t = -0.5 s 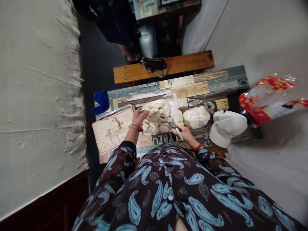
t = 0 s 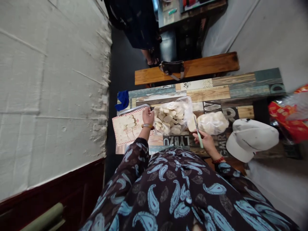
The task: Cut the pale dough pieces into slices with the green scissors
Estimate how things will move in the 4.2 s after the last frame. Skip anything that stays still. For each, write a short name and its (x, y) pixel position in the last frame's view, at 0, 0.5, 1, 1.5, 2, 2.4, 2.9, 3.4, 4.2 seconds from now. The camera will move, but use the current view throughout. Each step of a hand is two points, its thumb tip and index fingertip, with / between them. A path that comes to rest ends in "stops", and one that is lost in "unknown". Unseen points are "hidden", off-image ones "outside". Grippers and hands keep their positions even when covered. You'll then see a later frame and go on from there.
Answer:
green-handled scissors: (199, 135) (183, 111) (181, 108) (178, 96) (171, 89) (178, 90) (181, 128) (196, 125) (196, 112)
clear plastic bag of dough slices: (171, 118) (169, 118) (167, 120) (157, 112) (158, 110) (164, 113) (167, 113) (169, 119) (173, 115)
pale dough slice: hidden hidden (150, 103) (156, 105) (163, 107) hidden hidden hidden hidden
right hand: (193, 134)/(194, 130) (177, 110)/(181, 101) (177, 107)/(179, 106) (171, 98)/(173, 99) (164, 90)/(167, 91) (173, 90)/(174, 89) (177, 128)/(175, 121) (192, 123)/(192, 121) (193, 112)/(192, 108)

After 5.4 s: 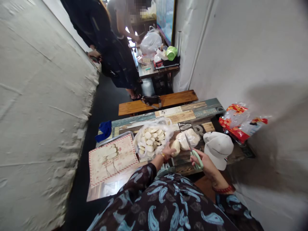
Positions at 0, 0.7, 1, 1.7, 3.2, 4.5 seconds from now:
green-handled scissors: (193, 153) (171, 143) (163, 149) (171, 141) (172, 150) (171, 150)
large pale dough piece: (176, 148) (143, 149) (145, 147) (151, 144) (149, 144) (153, 146)
left hand: (177, 149)/(176, 143) (144, 152)/(150, 144) (147, 147)/(148, 142) (152, 146)/(155, 139) (150, 144)/(152, 140) (155, 144)/(156, 142)
right hand: (189, 156)/(187, 149) (167, 148)/(166, 140) (159, 150)/(160, 147) (166, 147)/(167, 140) (171, 159)/(166, 144) (170, 155)/(167, 148)

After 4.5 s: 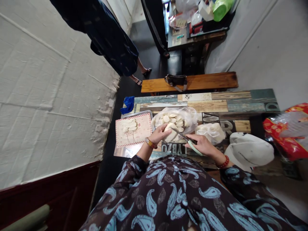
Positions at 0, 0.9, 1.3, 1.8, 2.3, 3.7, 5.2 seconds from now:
left hand: (172, 131)/(174, 128) (173, 131)/(175, 129) (175, 129)/(175, 131) (171, 126)/(172, 127) (169, 134)/(171, 130) (168, 136)/(171, 131) (172, 133)/(172, 130)

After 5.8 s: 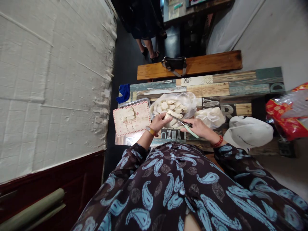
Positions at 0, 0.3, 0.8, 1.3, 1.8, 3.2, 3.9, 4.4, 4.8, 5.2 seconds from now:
large pale dough piece: (170, 119) (170, 119) (171, 118) (168, 116) (165, 117) (164, 122) stops
left hand: (173, 118)/(173, 117) (171, 117)/(172, 116) (172, 117)/(172, 118) (168, 113)/(169, 115) (164, 118)/(165, 112) (165, 124)/(167, 118) (166, 123)/(169, 118) (168, 125)/(170, 121) stops
right hand: (181, 129)/(179, 122) (182, 129)/(180, 123) (179, 127)/(178, 121) (181, 125)/(180, 122) (184, 135)/(183, 121) (182, 136)/(180, 127) (181, 139)/(178, 124) (180, 138)/(177, 127) (181, 137)/(178, 131) (180, 138)/(178, 124)

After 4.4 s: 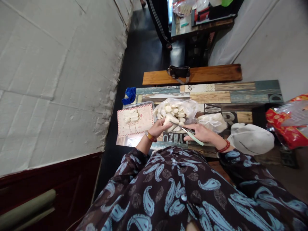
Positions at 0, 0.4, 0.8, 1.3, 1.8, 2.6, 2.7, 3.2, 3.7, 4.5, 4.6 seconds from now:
left hand: (172, 125)/(174, 122) (172, 125)/(174, 122) (171, 123)/(174, 122) (172, 122)/(175, 121) (174, 121)/(176, 120) (175, 117)/(174, 118) (172, 114)/(172, 116) (168, 117)/(169, 113) (169, 123)/(172, 118) stops
right hand: (184, 139)/(181, 129) (184, 138)/(182, 132) (183, 139)/(181, 126) (182, 135)/(180, 128) (181, 135)/(179, 124) (183, 128)/(183, 127) (185, 128)/(184, 125) (187, 137)/(185, 123) (185, 140)/(183, 126) stops

